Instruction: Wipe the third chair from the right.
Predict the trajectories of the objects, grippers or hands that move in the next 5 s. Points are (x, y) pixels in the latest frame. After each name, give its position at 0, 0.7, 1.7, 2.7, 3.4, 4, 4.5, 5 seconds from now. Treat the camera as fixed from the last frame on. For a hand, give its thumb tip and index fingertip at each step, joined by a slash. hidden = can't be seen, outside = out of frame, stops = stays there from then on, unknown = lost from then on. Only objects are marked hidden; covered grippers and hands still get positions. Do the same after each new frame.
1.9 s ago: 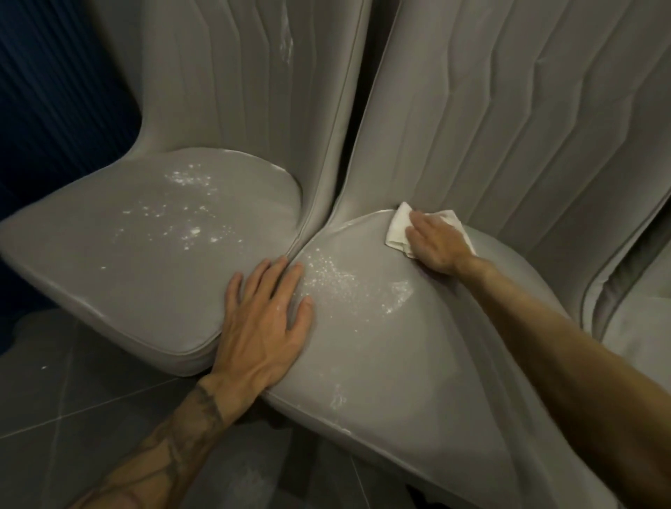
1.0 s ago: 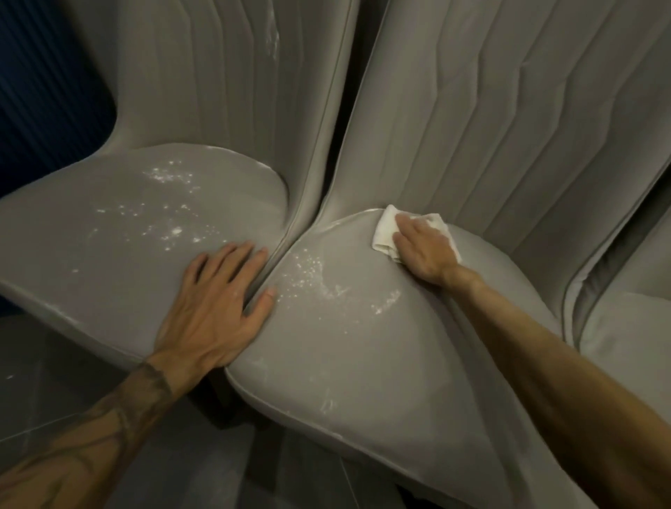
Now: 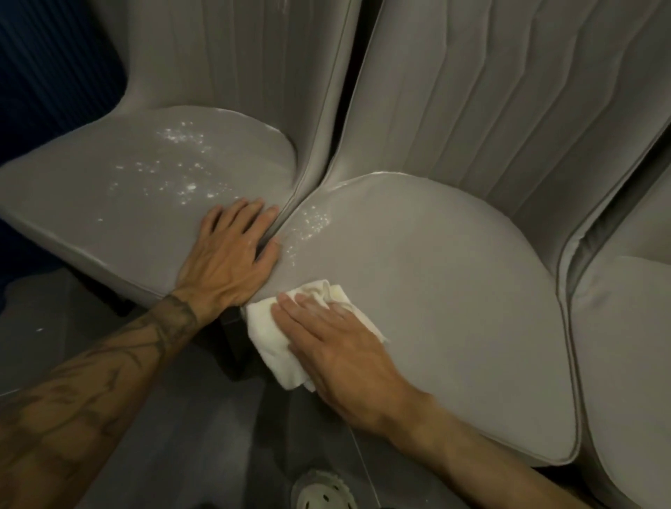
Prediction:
white cleaning cloth: (306, 332) (414, 216) (389, 188) (295, 245) (354, 257) (418, 375) (323, 328) (502, 414)
left hand: (273, 241)/(269, 211) (273, 240)/(268, 212) (272, 241)/(271, 210) (228, 234)/(230, 211) (228, 234)/(234, 213) (232, 238)/(236, 213) (234, 240)/(238, 214) (245, 246)/(243, 219)
right hand: (295, 354)/(274, 305) (414, 211)/(413, 199) (393, 180)/(390, 187) (275, 247)/(276, 221) (344, 258)/(331, 229) (390, 398)/(389, 332) (293, 332)/(296, 289) (466, 415)/(463, 365)

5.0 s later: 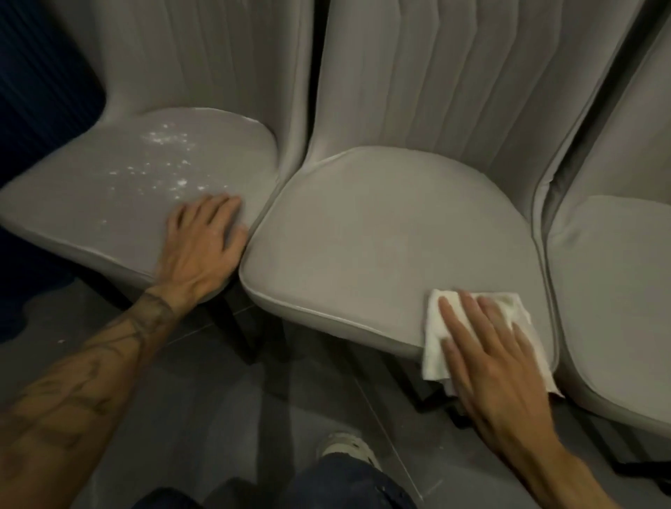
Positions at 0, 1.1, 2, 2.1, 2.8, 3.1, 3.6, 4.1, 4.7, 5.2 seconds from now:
white cleaning cloth: (484, 340) (454, 233) (456, 175) (458, 150) outside outside outside outside outside (508, 89)
left hand: (239, 227)/(234, 204) (289, 199)/(274, 173) (373, 13)/outside (373, 15)/outside (373, 16)/outside stops
right hand: (453, 346)/(448, 305) (429, 226)/(424, 210) (444, 161)/(440, 153) (455, 138)/(460, 116) (545, 0)/outside outside outside outside outside (508, 106)/(499, 60)

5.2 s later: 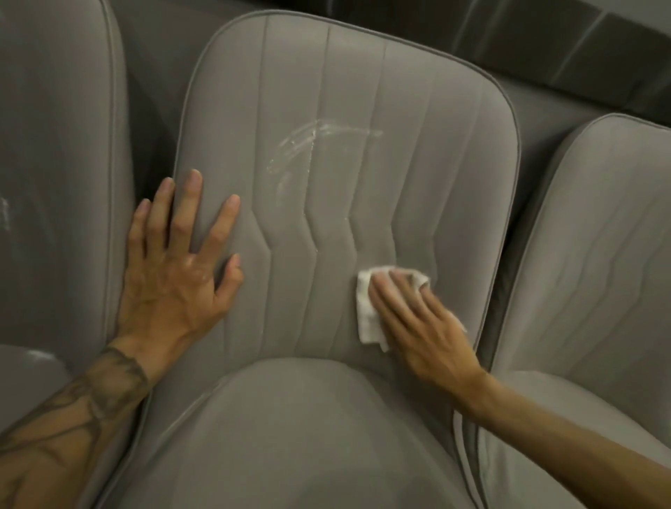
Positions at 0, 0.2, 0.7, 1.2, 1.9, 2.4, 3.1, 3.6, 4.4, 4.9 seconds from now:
white cleaning cloth: (398, 309) (403, 282) (377, 350) (395, 213) (403, 92) (354, 195) (327, 293) (356, 170) (329, 86) (310, 75)
right hand: (401, 322)/(383, 281) (406, 294)/(388, 251) (387, 366)/(359, 328) (381, 229)/(390, 184) (388, 98)/(420, 51) (341, 207)/(366, 165) (317, 299)/(333, 265) (345, 184)/(371, 142) (319, 101)/(333, 45) (297, 87)/(323, 33)

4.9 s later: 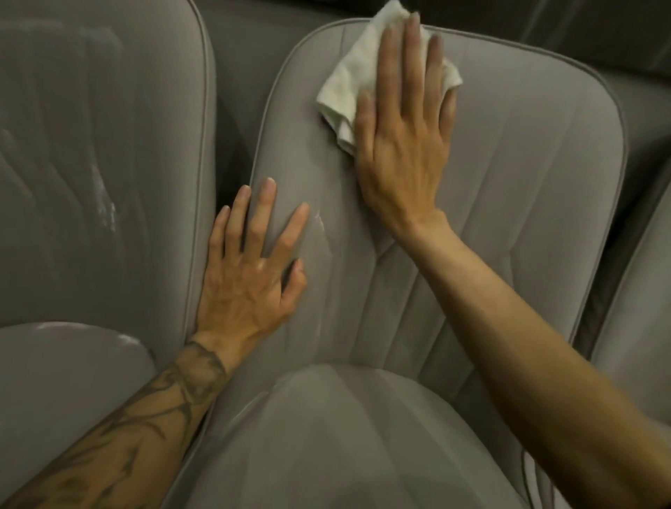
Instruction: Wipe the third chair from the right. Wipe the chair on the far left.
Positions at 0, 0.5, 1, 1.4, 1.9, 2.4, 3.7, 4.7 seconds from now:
white cleaning cloth: (386, 82) (355, 107) (341, 188) (317, 164) (323, 230) (295, 286) (302, 95) (66, 474)
left hand: (293, 258)/(293, 202) (294, 256)/(285, 199) (284, 259)/(279, 199) (217, 255)/(192, 190) (218, 258)/(192, 196) (215, 257)/(191, 198) (210, 257)/(194, 197) outside
right hand: (373, 95)/(402, 38) (334, 130)/(358, 78) (321, 209)/(336, 160) (301, 180)/(323, 129) (311, 246)/(329, 199) (284, 300)/(289, 254) (281, 95)/(308, 52) (29, 505)/(47, 445)

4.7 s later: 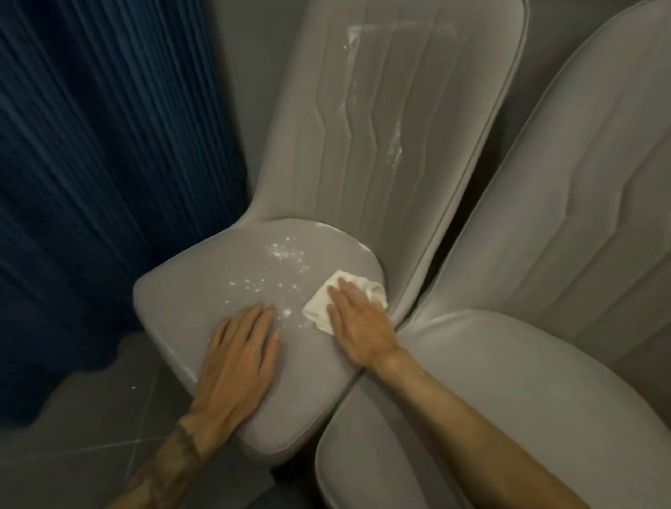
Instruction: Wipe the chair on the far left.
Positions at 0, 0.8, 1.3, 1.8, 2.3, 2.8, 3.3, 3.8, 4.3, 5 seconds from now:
white cleaning cloth: (344, 302) (278, 336) (263, 352) (278, 352) (344, 302) (348, 274) (358, 273) (342, 253) (319, 240) (303, 236)
left hand: (278, 333)/(270, 320) (188, 279)/(194, 269) (200, 282)/(209, 262) (198, 268)/(212, 256) (214, 252)/(229, 245) (227, 245)/(247, 237) (228, 243)/(248, 239) (227, 243)/(249, 234) (228, 243)/(248, 234) (230, 249)/(239, 240)
right hand: (332, 307)/(334, 284) (262, 342)/(276, 312) (244, 346)/(277, 317) (264, 344)/(297, 318) (331, 293)/(358, 280) (338, 266)/(359, 258) (350, 264)/(370, 267) (331, 242)/(348, 248) (312, 234)/(328, 234) (289, 231)/(306, 222)

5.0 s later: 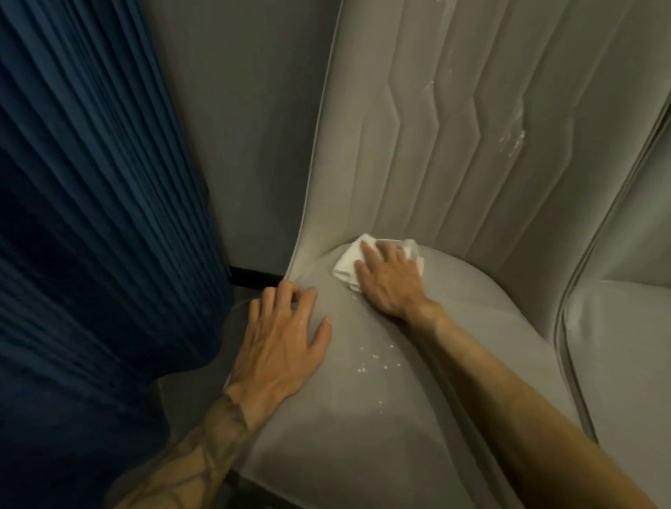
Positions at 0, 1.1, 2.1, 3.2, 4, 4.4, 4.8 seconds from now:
white cleaning cloth: (377, 263) (412, 266) (416, 325) (339, 309) (352, 264) (337, 274) (318, 304)
left hand: (325, 320)/(310, 300) (307, 297)/(308, 293) (287, 293)/(297, 288) (282, 290)/(291, 282) (288, 290)/(294, 279) (288, 285)/(293, 279) (271, 275)/(281, 273)
right hand: (362, 263)/(368, 244) (408, 266)/(407, 249) (413, 323)/(411, 286) (330, 308)/(330, 279) (341, 264)/(342, 267) (325, 277)/(328, 282) (299, 304)/(301, 293)

